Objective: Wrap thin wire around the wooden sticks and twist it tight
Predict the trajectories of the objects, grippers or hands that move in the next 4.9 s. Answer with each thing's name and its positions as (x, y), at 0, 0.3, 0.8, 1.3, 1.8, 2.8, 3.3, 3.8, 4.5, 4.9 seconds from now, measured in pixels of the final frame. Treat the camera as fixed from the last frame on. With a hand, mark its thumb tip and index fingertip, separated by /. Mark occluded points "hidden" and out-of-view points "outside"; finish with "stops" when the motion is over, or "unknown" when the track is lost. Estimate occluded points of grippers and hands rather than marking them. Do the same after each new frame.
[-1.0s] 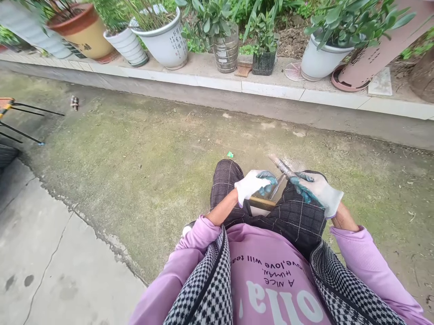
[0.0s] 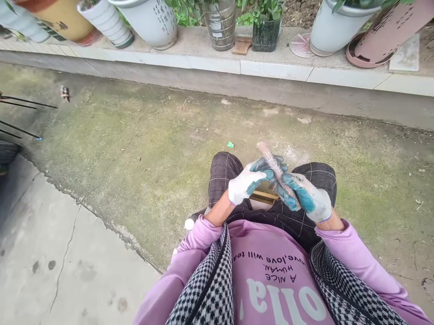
wire-wrapped wooden stick: (278, 173) (264, 174) (262, 167) (265, 173) (234, 150) (225, 130) (225, 132) (225, 136) (219, 161) (219, 175)
thin metal wire: hidden hidden hidden hidden hidden (244, 126) (248, 141) (250, 150) (260, 138) (258, 152)
left hand: (277, 174)/(283, 163) (271, 171)/(266, 166) (267, 176)/(265, 164) (276, 181)/(273, 170) (237, 129)/(241, 141) (231, 126)/(227, 138) (232, 129)/(231, 139) (231, 128)/(227, 140) (229, 153)/(224, 164) (232, 167)/(225, 173)
right hand: (281, 176)/(290, 196) (271, 182)/(274, 188) (287, 156)/(288, 148) (274, 158)/(271, 164) (275, 140)/(281, 146) unknown

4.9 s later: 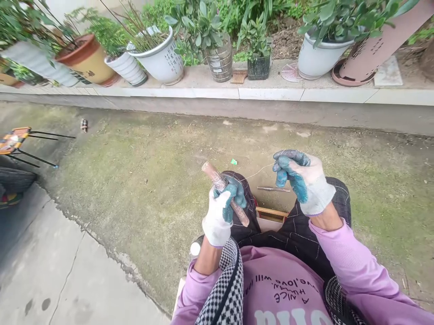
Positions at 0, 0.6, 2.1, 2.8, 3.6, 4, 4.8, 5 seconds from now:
wire-wrapped wooden stick: (226, 194) (245, 196) (249, 198) (248, 206) stops
thin metal wire: (262, 169) (265, 183) (274, 194) (275, 197) (278, 195) (276, 196) (275, 195) (270, 196)
left hand: (238, 185)/(231, 191) (266, 187)/(259, 176) (278, 195)/(265, 198) (279, 204)/(267, 205) (278, 200)/(267, 202) (279, 199)/(266, 201) (279, 197)/(266, 197) (276, 195)/(265, 198)
right hand: (274, 161)/(275, 159) (266, 183)/(267, 185) (275, 189)/(277, 188) (288, 196)/(277, 191) (291, 195)/(279, 193) (288, 197)/(276, 194) stops

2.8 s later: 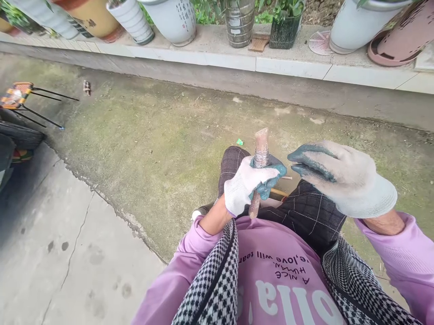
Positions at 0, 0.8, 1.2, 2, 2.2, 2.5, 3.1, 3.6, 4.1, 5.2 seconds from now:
wire-wrapped wooden stick: (258, 172) (256, 170) (256, 169) (258, 168) (259, 170) (259, 169) (254, 166) (258, 177) (261, 192) (256, 174)
thin metal wire: (288, 165) (291, 164) (288, 165) (286, 164) (281, 165) (284, 165) (275, 173) (281, 171) hidden (281, 173)
left hand: (292, 169)/(277, 173) (292, 166)/(277, 171) (293, 166)/(276, 169) (293, 164)/(277, 167) (290, 162)/(275, 167) (290, 166)/(274, 171) (274, 174)/(268, 173) (286, 172)/(270, 176) (271, 187)/(272, 188) (280, 179)/(269, 180)
right hand: (301, 165)/(289, 161) (304, 165)/(291, 163) (301, 167)/(288, 164) (297, 169)/(288, 166) (298, 168)/(284, 168) (295, 166)/(289, 173) (289, 171)/(278, 173) (292, 175)/(285, 179) (274, 180)/(278, 185) (286, 176)/(285, 180)

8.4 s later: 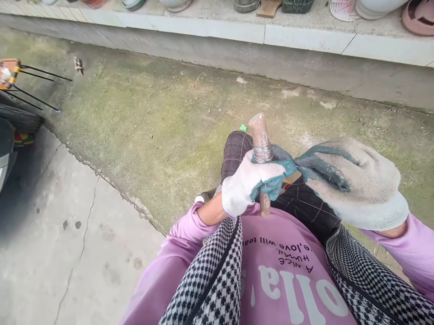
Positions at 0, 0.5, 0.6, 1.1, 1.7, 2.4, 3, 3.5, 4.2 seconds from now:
wire-wrapped wooden stick: (262, 163) (276, 188) (266, 176) (258, 164) (253, 160) (257, 165) (251, 165) (263, 179) (253, 168)
thin metal wire: (296, 164) (292, 165) (291, 165) (288, 166) (283, 161) (281, 164) (279, 165) (281, 168) (284, 171)
left hand: (303, 166)/(275, 174) (288, 187)/(287, 171) (288, 179)/(284, 167) (294, 172)/(278, 166) (289, 158)/(270, 163) (285, 171)/(270, 166) (283, 169)/(272, 165) (277, 181)/(275, 166) (289, 178)/(275, 176)
right hand: (305, 165)/(304, 162) (291, 168)/(291, 175) (290, 169)/(291, 174) (292, 166)/(289, 167) (294, 160)/(280, 158) (286, 164)/(286, 169) (288, 163)/(279, 165) (288, 167)/(284, 172) (275, 172)/(286, 170)

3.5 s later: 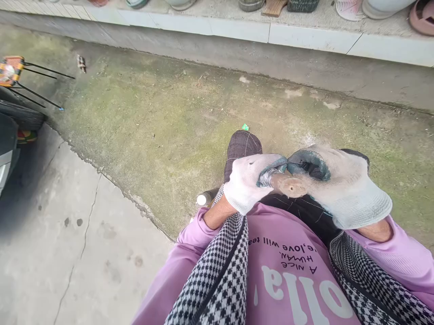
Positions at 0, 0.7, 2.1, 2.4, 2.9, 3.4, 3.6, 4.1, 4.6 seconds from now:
wire-wrapped wooden stick: (269, 179) (261, 167) (254, 164) (242, 158) (248, 162) (243, 154) (247, 162) (268, 159) (260, 157)
thin metal wire: (289, 167) (293, 170) (287, 169) (281, 162) (290, 158) (299, 154) (304, 150) hidden hidden
left hand: (283, 181)/(281, 165) (298, 177)/(282, 176) (282, 165)/(273, 166) (267, 144)/(259, 150) (262, 126)/(255, 143) (264, 136)/(252, 141) (267, 146)/(258, 146) (274, 168)/(276, 154) (261, 166)/(263, 159)
right hand: (295, 167)/(291, 171) (284, 171)/(294, 170) (293, 173)/(295, 171) (297, 164)/(296, 161) (280, 176)/(275, 167) (323, 164)/(324, 167) (339, 157)/(334, 163) (325, 183)/(315, 184) (279, 184)/(282, 190)

